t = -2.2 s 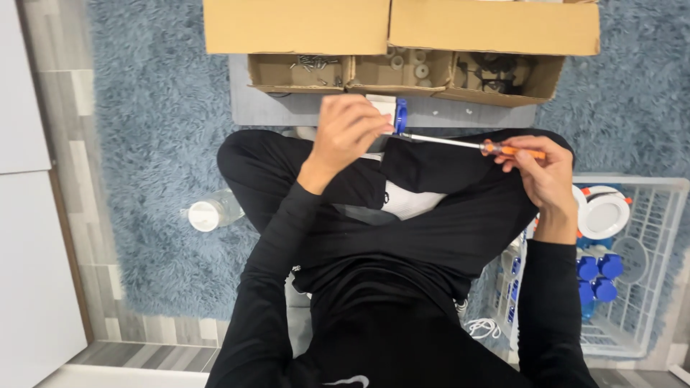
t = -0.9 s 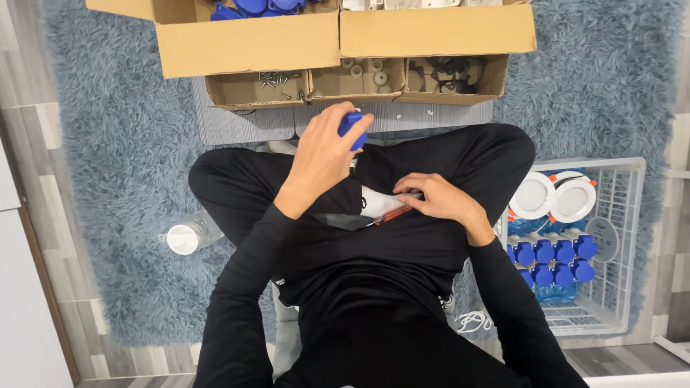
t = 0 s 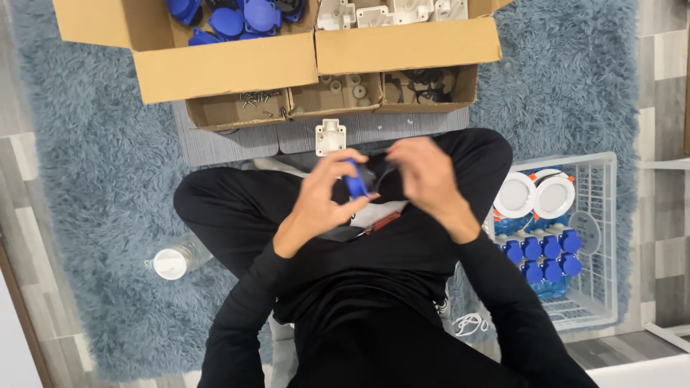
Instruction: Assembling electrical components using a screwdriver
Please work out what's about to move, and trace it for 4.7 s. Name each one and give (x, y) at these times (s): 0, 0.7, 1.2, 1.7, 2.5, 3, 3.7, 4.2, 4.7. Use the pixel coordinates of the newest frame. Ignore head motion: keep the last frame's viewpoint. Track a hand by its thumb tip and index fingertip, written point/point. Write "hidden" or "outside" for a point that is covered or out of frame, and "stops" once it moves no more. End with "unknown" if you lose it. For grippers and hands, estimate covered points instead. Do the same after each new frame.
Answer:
orange-handled screwdriver: (379, 224) (370, 230) (370, 236) (384, 200) (372, 181) (380, 184) (380, 191) stops
blue socket with flip lid: (358, 180) (298, 162) (295, 164) (256, 157) (279, 165) (287, 159) stops
left hand: (373, 195)/(358, 177) (298, 167)/(286, 150) (288, 167)/(295, 143) (227, 151)/(261, 135) (300, 154)/(294, 145) (301, 149)/(299, 147) (300, 143)/(299, 143) (309, 147)/(303, 151) (305, 146)/(300, 146)
right hand: (398, 151)/(388, 156) (380, 225)/(379, 223) (376, 239)/(382, 230) (408, 208)/(396, 195) (398, 189)/(394, 172) (396, 187)/(395, 172) (393, 193)/(389, 176) stops

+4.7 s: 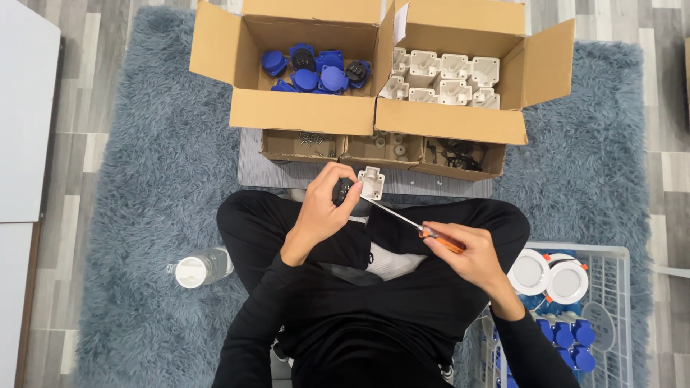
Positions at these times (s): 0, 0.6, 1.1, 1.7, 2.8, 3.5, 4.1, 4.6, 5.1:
orange-handled screwdriver: (420, 228) (424, 227) (422, 233) (421, 232) (409, 231) (405, 232) (400, 236) (405, 237) (399, 243)
right hand: (427, 240)/(424, 224) (429, 236)/(430, 222) (436, 241)/(422, 234) (430, 243)/(421, 230) (418, 240)/(407, 241) (415, 243)/(403, 242) (413, 245)/(398, 248) (410, 251)/(404, 239) (409, 255)/(395, 256)

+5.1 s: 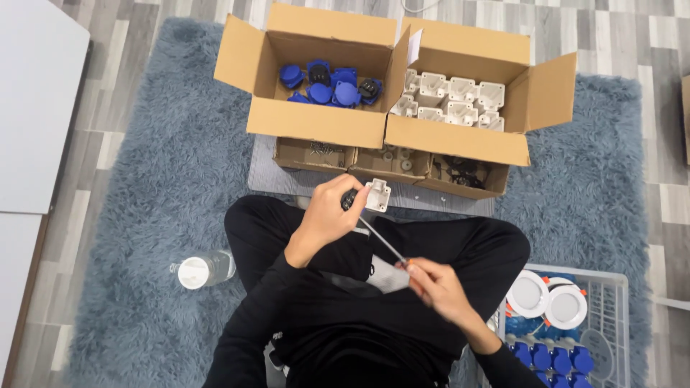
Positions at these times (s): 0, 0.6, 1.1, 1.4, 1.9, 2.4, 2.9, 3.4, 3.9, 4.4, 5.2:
orange-handled screwdriver: (401, 260) (396, 277) (396, 284) (399, 291) stops
blue socket with flip lid: (350, 199) (333, 194) (370, 222) (383, 236) (400, 250) (426, 261) (463, 271) (450, 264) (400, 255) (369, 233) (376, 240)
left hand: (365, 192)/(361, 196) (352, 200)/(340, 180) (386, 233)/(380, 211) (389, 234)/(395, 223) (388, 226)/(409, 239) (413, 236)/(436, 261) (456, 243)/(470, 267) (440, 236)/(458, 254) (395, 232)/(415, 244) (376, 251)/(378, 214) (380, 254)/(384, 224)
right hand: (412, 268)/(398, 270) (408, 291)/(402, 281) (405, 273)/(407, 265) (385, 256)/(398, 219) (394, 263)/(400, 232) (458, 243)/(433, 255) (449, 287)/(467, 252) (480, 263)/(461, 243) (386, 266)/(401, 232) (386, 246)/(391, 219) (382, 259)/(387, 233)

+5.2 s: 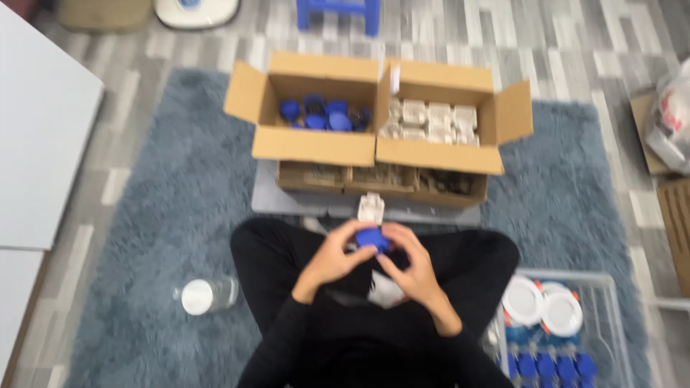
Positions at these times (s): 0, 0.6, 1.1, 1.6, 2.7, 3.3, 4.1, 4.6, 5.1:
left hand: (376, 251)/(377, 225) (376, 255)/(379, 232) (359, 233)/(361, 222) unknown
right hand: (378, 256)/(380, 232) (384, 249)/(384, 234) (423, 249)/(416, 237) (423, 238)/(427, 222) (395, 217)/(398, 206) (394, 214)/(390, 213) (384, 206)/(379, 202) (375, 214)/(371, 212) (374, 215)/(370, 214)

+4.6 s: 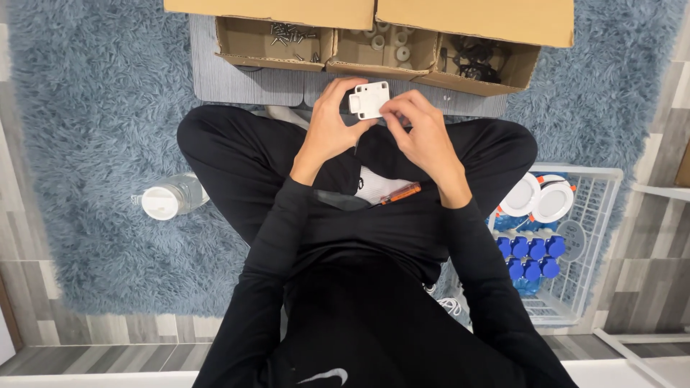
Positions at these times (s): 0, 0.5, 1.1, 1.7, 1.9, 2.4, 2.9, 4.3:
right hand: (387, 113)/(382, 110) (385, 114)/(381, 113) (387, 111)/(381, 112) (386, 108)/(379, 104) (378, 97)/(373, 92) (370, 88)/(361, 86) (372, 94)/(367, 86) (369, 95)/(365, 88)

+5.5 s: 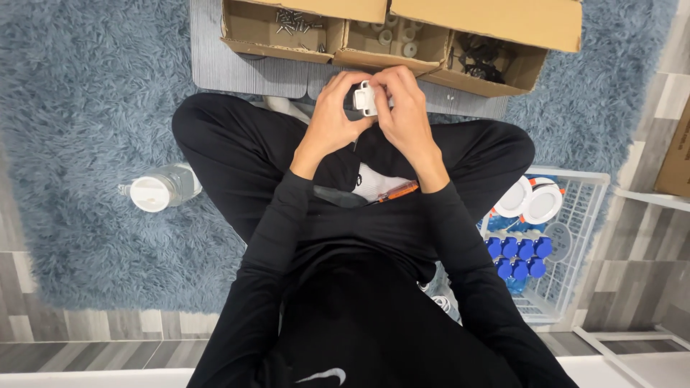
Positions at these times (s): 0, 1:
right hand: (377, 89)/(372, 82) (407, 86)/(404, 79)

